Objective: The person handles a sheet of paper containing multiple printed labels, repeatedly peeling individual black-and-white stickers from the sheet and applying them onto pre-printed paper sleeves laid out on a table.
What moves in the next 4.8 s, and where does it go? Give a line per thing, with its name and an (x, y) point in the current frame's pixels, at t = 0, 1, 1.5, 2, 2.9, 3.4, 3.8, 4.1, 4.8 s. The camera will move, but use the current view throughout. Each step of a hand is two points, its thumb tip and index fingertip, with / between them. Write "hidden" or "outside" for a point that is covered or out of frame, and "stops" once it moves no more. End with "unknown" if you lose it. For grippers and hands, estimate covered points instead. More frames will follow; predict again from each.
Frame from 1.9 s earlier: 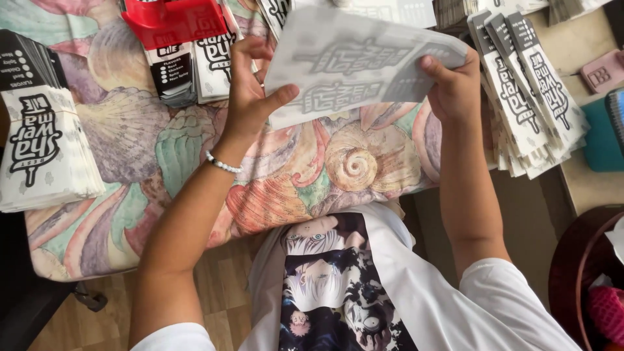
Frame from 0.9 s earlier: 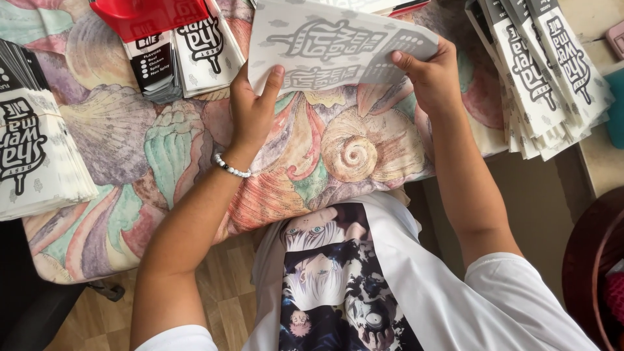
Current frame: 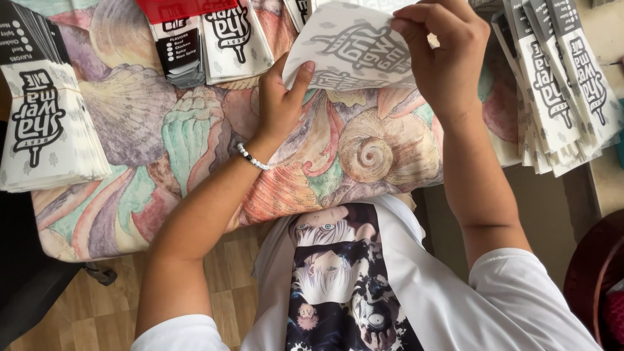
white printed shawarma wrapper sheet: (359, 51) (352, 142) (349, 142) (351, 141) (350, 143) (350, 144) (351, 141) (357, 140) (358, 141)
left hand: (312, 67)/(316, 59) (299, 98)/(301, 89) (297, 94)/(297, 94) (285, 92)/(292, 97) (305, 99)/(291, 107) (269, 91)/(260, 102) (298, 112)/(309, 96) (304, 116)/(310, 98) (292, 115)/(325, 92)
right hand: (400, 12)/(399, 20) (335, 90)/(334, 92) (343, 93)/(338, 92) (351, 94)/(333, 91) (351, 95)/(318, 94) (349, 97)/(315, 94) (353, 97)/(334, 95) (414, 86)/(387, 89) (407, 96)/(380, 91)

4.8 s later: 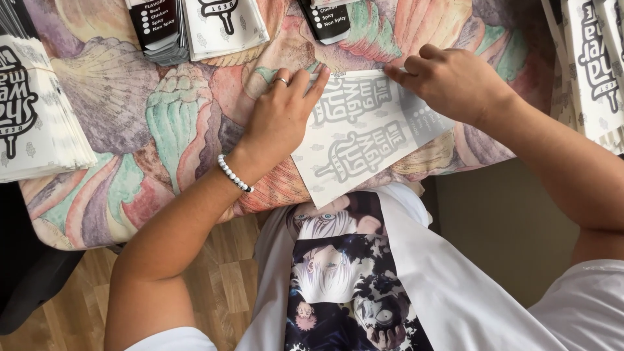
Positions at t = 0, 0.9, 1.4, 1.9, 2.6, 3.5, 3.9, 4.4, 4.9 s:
white printed shawarma wrapper sheet: (363, 126) (365, 126) (365, 126) (364, 124) (355, 128) (358, 125) (427, 98) (411, 61) (427, 83)
left hand: (288, 98)/(325, 70) (310, 109)/(334, 72) (311, 96)/(351, 71) (326, 102)/(349, 70) (317, 88)/(327, 80) (371, 102)/(371, 50) (397, 80)/(385, 78) (362, 70)/(353, 73) (288, 91)/(298, 69)
right hand: (422, 73)/(390, 66) (417, 75)/(364, 67) (417, 74)/(408, 69) (450, 68)/(443, 61) (386, 85)/(379, 80) (440, 75)/(430, 52) (486, 108)/(510, 32) (437, 85)/(435, 88) (448, 29)/(452, 21)

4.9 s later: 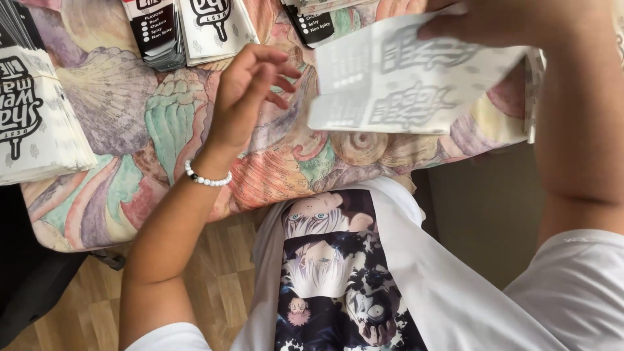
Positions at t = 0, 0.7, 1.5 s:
white printed shawarma wrapper sheet: (409, 78) (375, 83) (383, 93)
left hand: (278, 77)/(287, 62) (300, 67)/(302, 65) (311, 118)/(318, 117)

